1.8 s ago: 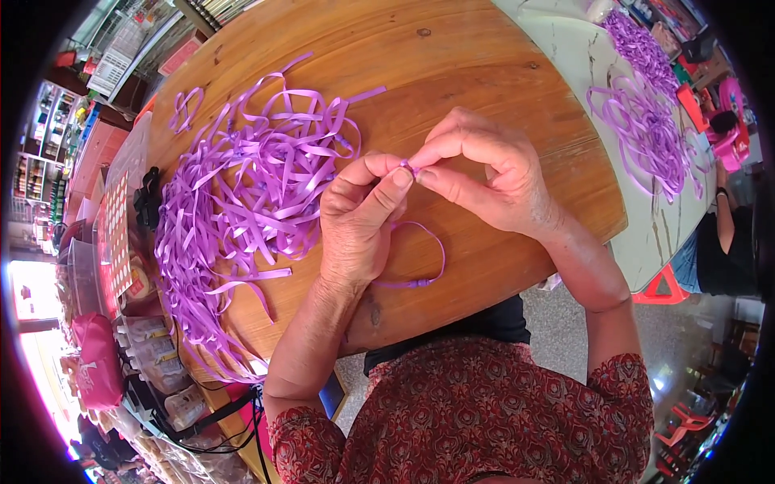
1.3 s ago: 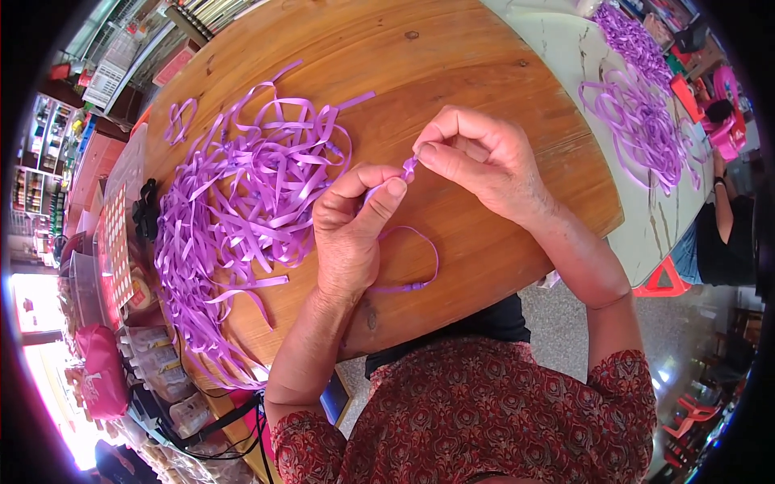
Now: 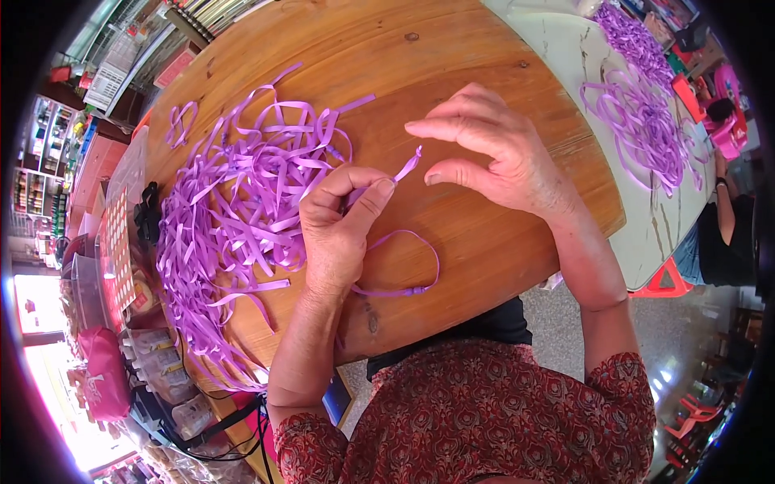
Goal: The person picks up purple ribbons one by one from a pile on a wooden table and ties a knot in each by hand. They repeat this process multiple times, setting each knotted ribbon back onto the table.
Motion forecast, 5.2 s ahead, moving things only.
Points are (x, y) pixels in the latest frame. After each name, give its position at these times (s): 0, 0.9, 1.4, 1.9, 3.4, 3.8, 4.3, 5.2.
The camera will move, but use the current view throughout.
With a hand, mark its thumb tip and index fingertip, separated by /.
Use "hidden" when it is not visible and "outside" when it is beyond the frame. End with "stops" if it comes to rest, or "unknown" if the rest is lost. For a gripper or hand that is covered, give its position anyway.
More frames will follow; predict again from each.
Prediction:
purple ribbon with bead: (415, 290) (410, 295) (353, 254) (424, 191) (373, 168) (456, 191) (386, 163) (387, 162)
left hand: (384, 186)/(384, 181) (331, 176)/(339, 167) (103, 195)/(99, 175) (170, 213)/(146, 209) (466, 174)/(470, 160) (424, 154)/(429, 128) (482, 185)/(491, 192) (469, 180)/(472, 188)
right hand: (435, 175)/(414, 130) (405, 201)/(388, 146) (403, 293)/(392, 280) (463, 195)/(442, 178) (495, 177)/(479, 150) (512, 162)/(497, 142) (518, 177)/(511, 150) (512, 187)/(507, 166)

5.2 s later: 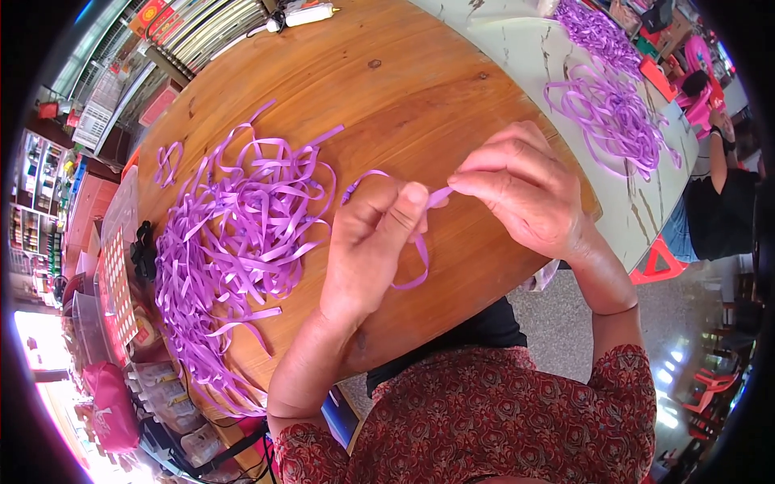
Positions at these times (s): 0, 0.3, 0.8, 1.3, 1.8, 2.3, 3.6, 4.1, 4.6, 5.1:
purple ribbon with bead: (350, 190) (346, 192) (352, 187) (350, 188) (357, 184) (413, 236) (354, 193) (415, 240) stops
left hand: (426, 197)/(433, 204) (430, 202)/(439, 204) (427, 205)/(427, 200) (431, 210)/(433, 204) (426, 209)/(430, 195) (411, 194)/(409, 178) (421, 213)/(421, 208) (410, 191)/(409, 190) (413, 195)/(410, 190) (404, 205)/(406, 192)
right hand: (469, 197)/(458, 179) (471, 210)/(462, 199) (464, 217)/(452, 183) (461, 207)/(443, 183) (464, 234)/(454, 224) (436, 195)/(415, 172) (452, 223)/(424, 205) (430, 203)/(427, 181) (431, 187)/(430, 181) (422, 188)/(420, 191)

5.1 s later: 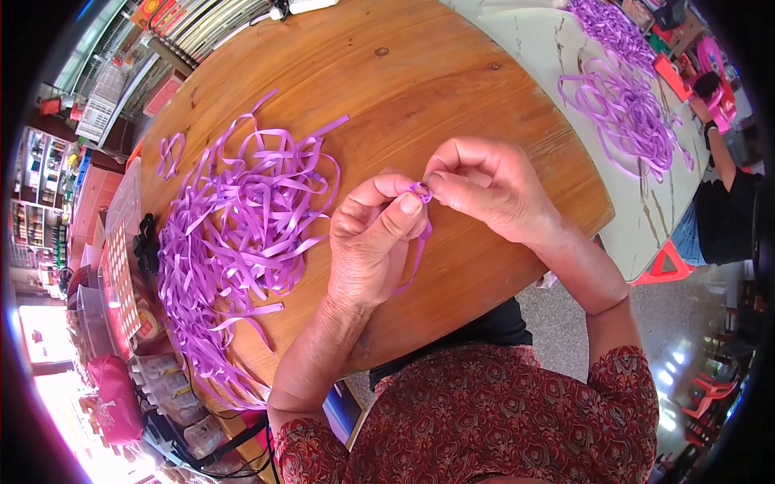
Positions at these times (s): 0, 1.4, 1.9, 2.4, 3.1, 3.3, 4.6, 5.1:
purple ribbon with bead: (421, 242) (424, 238) (421, 235) (430, 226) (424, 244) (414, 226) (418, 219) (412, 192)
left hand: (413, 203)/(415, 189) (432, 204)/(433, 184) (418, 194)/(419, 183) (412, 205)/(416, 195) (394, 205)/(395, 196) (391, 204)/(393, 194) (422, 198)/(418, 171) (398, 202)/(390, 169)
right hand: (432, 185)/(430, 187) (455, 186)/(454, 180) (456, 179)/(450, 170) (448, 214)/(440, 192) (442, 221)/(437, 200) (444, 216)/(440, 197) (486, 190)/(491, 178) (589, 116)/(574, 99)

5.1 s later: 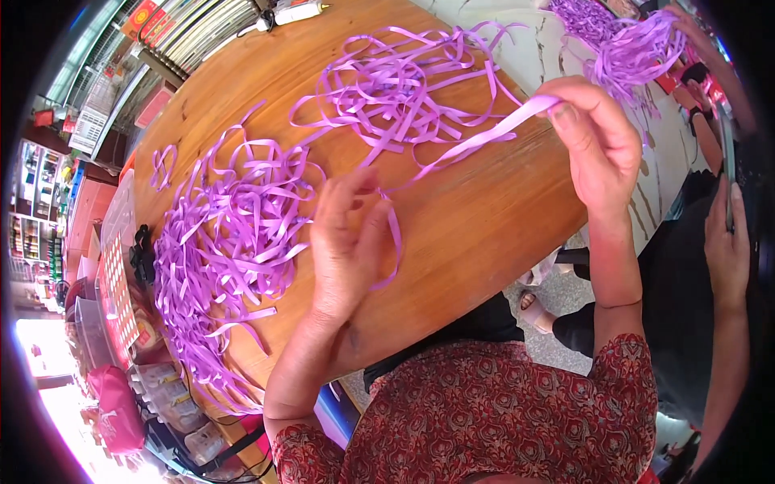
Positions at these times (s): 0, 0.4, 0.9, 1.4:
purple ribbon with bead: (390, 196) (362, 193) (359, 184) (396, 290)
left hand: (381, 206)/(372, 175) (339, 210)/(333, 191) (354, 196)/(351, 190) (366, 230)/(374, 222)
right hand: (559, 113)/(543, 97) (549, 111)/(540, 94) (508, 127)/(504, 101) (387, 243)/(370, 220)

